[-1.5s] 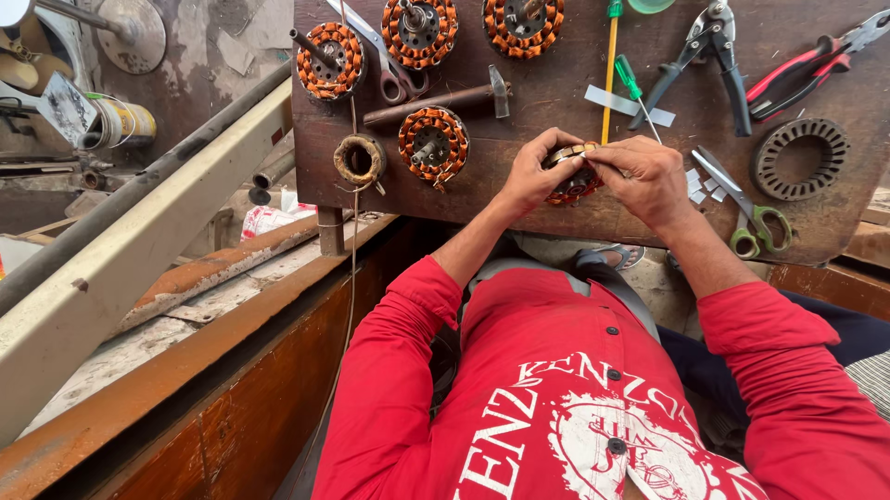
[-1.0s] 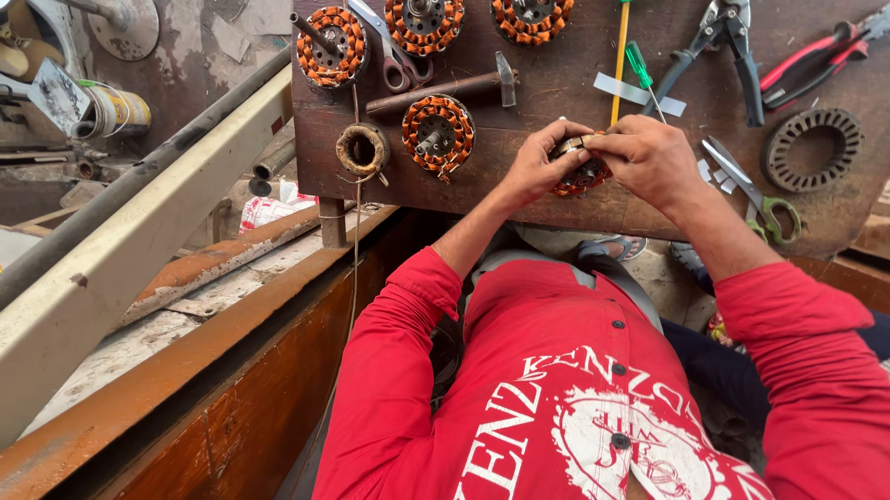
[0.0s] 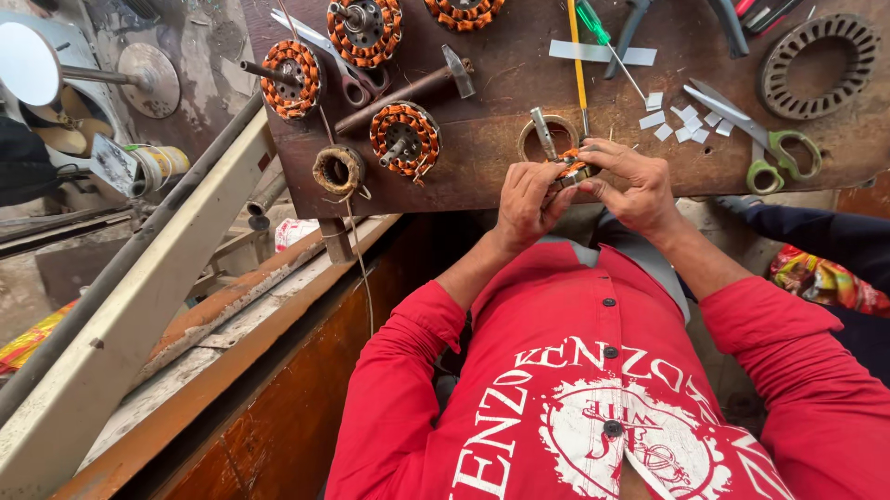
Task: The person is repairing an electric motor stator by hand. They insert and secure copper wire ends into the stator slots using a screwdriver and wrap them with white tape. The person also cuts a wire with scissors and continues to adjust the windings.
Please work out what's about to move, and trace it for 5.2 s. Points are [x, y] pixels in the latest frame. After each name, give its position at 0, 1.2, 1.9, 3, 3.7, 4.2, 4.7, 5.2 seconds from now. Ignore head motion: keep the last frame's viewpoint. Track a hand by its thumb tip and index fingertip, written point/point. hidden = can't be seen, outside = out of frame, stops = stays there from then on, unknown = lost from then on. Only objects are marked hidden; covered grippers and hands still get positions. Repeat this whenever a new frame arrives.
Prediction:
copper-wound motor stator: [570, 171] [543, 154] [540, 152] [544, 148] [547, 151] [544, 155] [547, 154] [539, 157]
small white insulation piece: hidden hidden hidden hidden [624, 118] [554, 140] stops
left hand: [574, 188]/[563, 166] [553, 150]/[545, 120] [547, 141]/[543, 122] [539, 135]/[540, 126] [538, 141]/[542, 126] [545, 144]/[547, 132] [552, 148]/[547, 130] [550, 148]/[550, 125]
right hand: [583, 189]/[584, 157] [561, 145]/[552, 129] [557, 159]/[525, 142] [656, 142]/[667, 127] [627, 127]/[623, 110] [570, 147]/[558, 139] [559, 143]/[553, 133] [551, 156]/[544, 147]

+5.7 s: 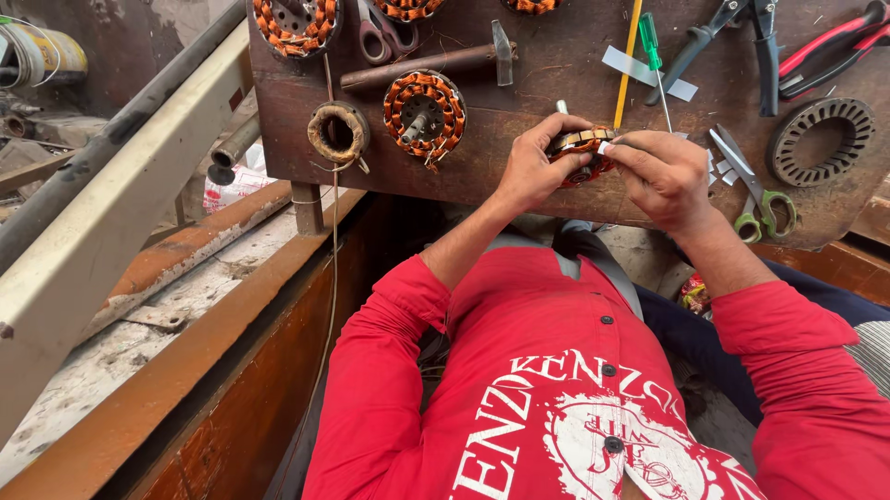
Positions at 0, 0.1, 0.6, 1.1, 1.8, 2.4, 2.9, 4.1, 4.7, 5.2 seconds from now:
copper-wound motor stator: [581, 154] [584, 150] [582, 153] [581, 154] [583, 152] [589, 167] [597, 190] [606, 195] [596, 157] [595, 144]
left hand: [587, 157]/[589, 126] [588, 159]/[586, 127] [588, 151]/[590, 130] [591, 148]/[592, 129] [593, 155]/[596, 117] [594, 186]/[597, 146] [598, 212]/[600, 181] [602, 211]/[607, 187] [600, 158]/[602, 124] [608, 139]/[602, 104]
right hand: [623, 156]/[611, 146] [620, 153]/[611, 143] [606, 156]/[602, 140] [596, 159]/[592, 141] [611, 162]/[597, 141] [611, 171]/[626, 134] [611, 206]/[617, 175] [617, 209]/[620, 179] [622, 153]/[615, 126] [614, 138]/[626, 100]

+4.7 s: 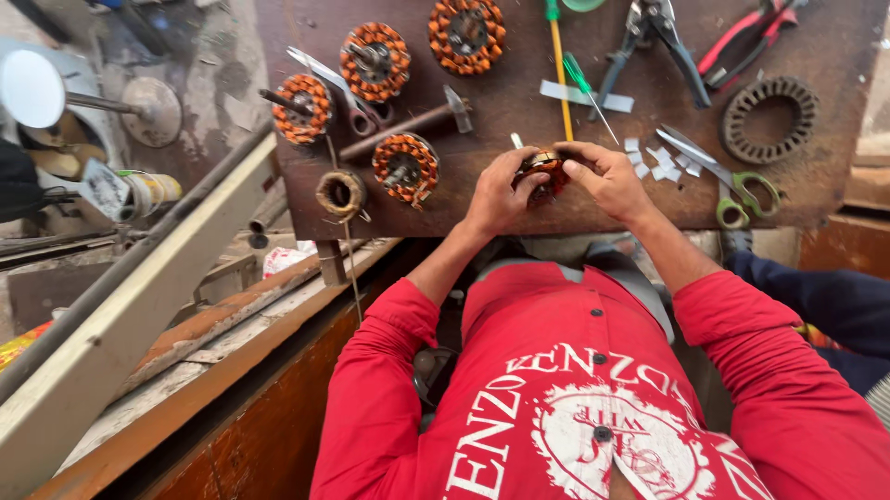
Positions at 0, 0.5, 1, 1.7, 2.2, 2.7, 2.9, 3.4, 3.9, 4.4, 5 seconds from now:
green-handled scissors: [727, 178] [727, 178] [727, 178] [727, 178] [727, 178] [727, 178] [727, 178] [716, 163] [655, 252] [679, 216] [674, 204]
small white insulation piece: hidden hidden hidden hidden hidden hidden [632, 132] [638, 145] [645, 161] [672, 170] [664, 159]
left hand: [543, 175]/[535, 148] [546, 159]/[533, 132] [537, 158]/[532, 133] [541, 160]/[540, 130] [543, 161]/[546, 134] [532, 162]/[536, 135] [535, 165]/[528, 125] [590, 168]/[599, 160] [632, 165]/[638, 148] [664, 166]/[670, 151] [655, 159]/[659, 146]
right hand: [565, 167]/[555, 146] [554, 156]/[554, 124] [552, 162]/[534, 139] [556, 163]/[563, 129] [558, 163]/[557, 142] [630, 135]/[634, 121] [630, 133]/[638, 124] [716, 193]/[739, 155] [631, 263]/[664, 196] [634, 262]/[689, 182] [624, 256]/[685, 171]

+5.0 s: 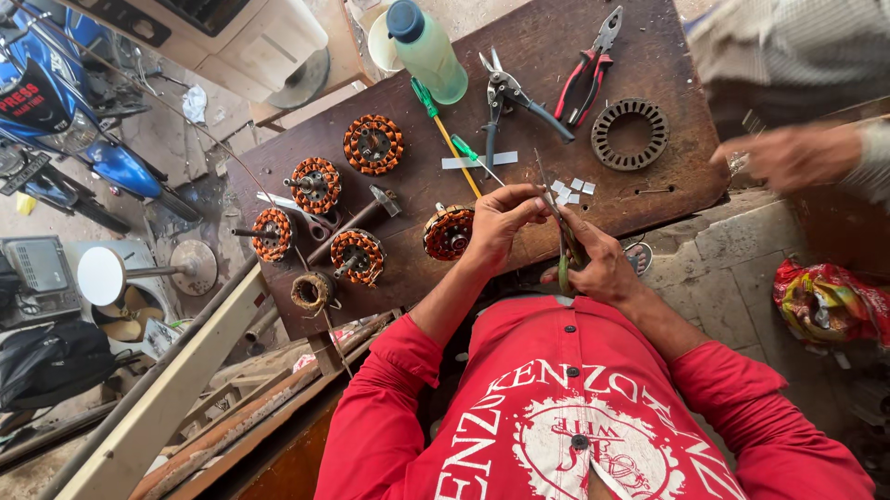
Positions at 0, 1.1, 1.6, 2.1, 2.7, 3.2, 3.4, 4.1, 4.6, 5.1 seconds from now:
copper-wound motor stator: [449, 232] [449, 232] [449, 232] [459, 225] [474, 232] [465, 230] [471, 231] [484, 237] [488, 235] [487, 229]
green-handled scissors: [563, 231] [610, 192] stops
small white insulation piece: [547, 199] [543, 214] [539, 224] [498, 229] [474, 217] [474, 220] [475, 220] hidden hidden hidden
left hand: [537, 200]/[541, 191] [536, 224]/[539, 212] [532, 234]/[517, 196] [488, 243]/[445, 213] [478, 225]/[480, 215] [479, 225]/[478, 214] [481, 228]/[478, 213] [493, 251]/[477, 233] [494, 250]/[486, 231] [490, 240]/[481, 224]
right hand: [543, 282]/[561, 204] [552, 219]/[544, 212] [544, 225]/[538, 215] [500, 226]/[497, 218] [484, 220]/[477, 212] [478, 223]/[469, 216] [483, 224]/[476, 213] [500, 249]/[495, 225] [506, 243]/[498, 221] [504, 236]/[495, 217]

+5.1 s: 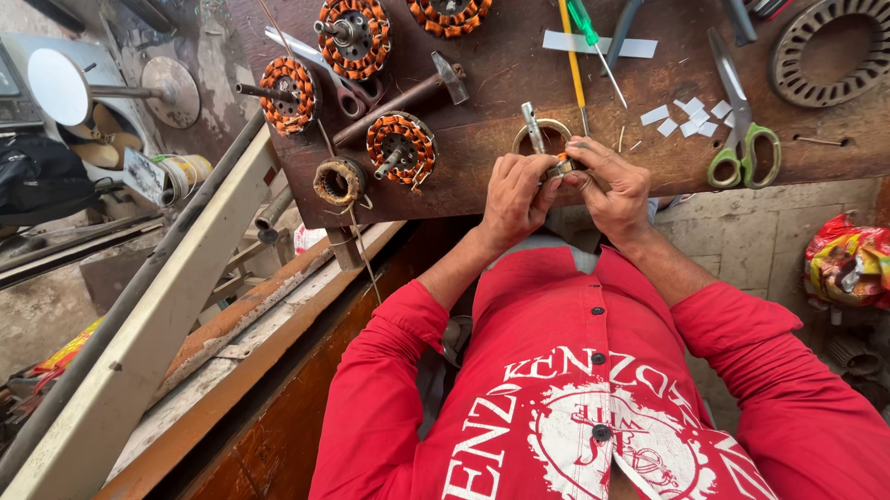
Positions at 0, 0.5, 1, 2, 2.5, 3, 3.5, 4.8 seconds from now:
copper-wound motor stator: [560, 167] [550, 157] [551, 152] [554, 154] [545, 163] [551, 150] [551, 150] [519, 166]
small green-handled screwdriver: [594, 42] [586, 54] [634, 59] [618, 77] [636, 31] [604, 40] stops
small white insulation piece: hidden hidden hidden hidden hidden hidden [625, 182] [548, 151]
left hand: [560, 181]/[555, 161] [550, 160]/[542, 135] [532, 148]/[524, 127] [558, 159]/[553, 128] [552, 159]/[546, 130] [524, 247]/[502, 218] [610, 179]/[616, 177] [542, 158]/[546, 132]
right hand: [574, 174]/[571, 149] [602, 105]/[618, 95] [578, 107]/[586, 89] [569, 122]/[579, 108] [598, 100]/[596, 83] [615, 188]/[648, 137] [640, 184]/[630, 178] [566, 155]/[554, 149]

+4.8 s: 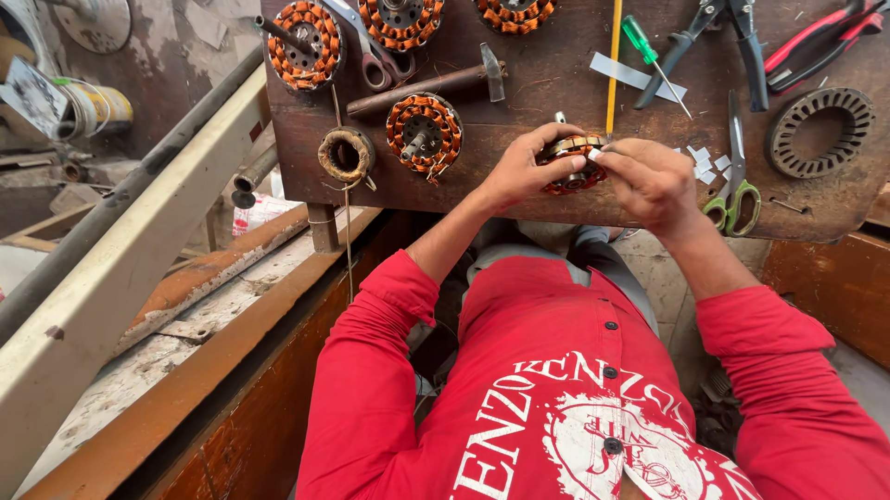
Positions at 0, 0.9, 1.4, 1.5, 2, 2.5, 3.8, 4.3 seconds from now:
copper-wound motor stator: [572, 162] [586, 167] [609, 191] [597, 181] [579, 155] [579, 155] [567, 164] [577, 161]
small white insulation piece: hidden hidden hidden hidden hidden [631, 205] hidden [604, 146]
left hand: [580, 160]/[585, 135] [591, 178]/[593, 147] [603, 209]/[599, 183] [597, 193]/[590, 165] [598, 185]/[595, 168] [618, 202]/[623, 200] [581, 163]/[580, 135] [585, 163]/[586, 133]
right hand: [609, 162]/[602, 153] [603, 173]/[610, 146] [627, 206]/[635, 175] [661, 182]/[671, 156] [647, 221]/[648, 207] [644, 205]/[636, 193] [598, 160]/[591, 150] [610, 145]/[616, 139]

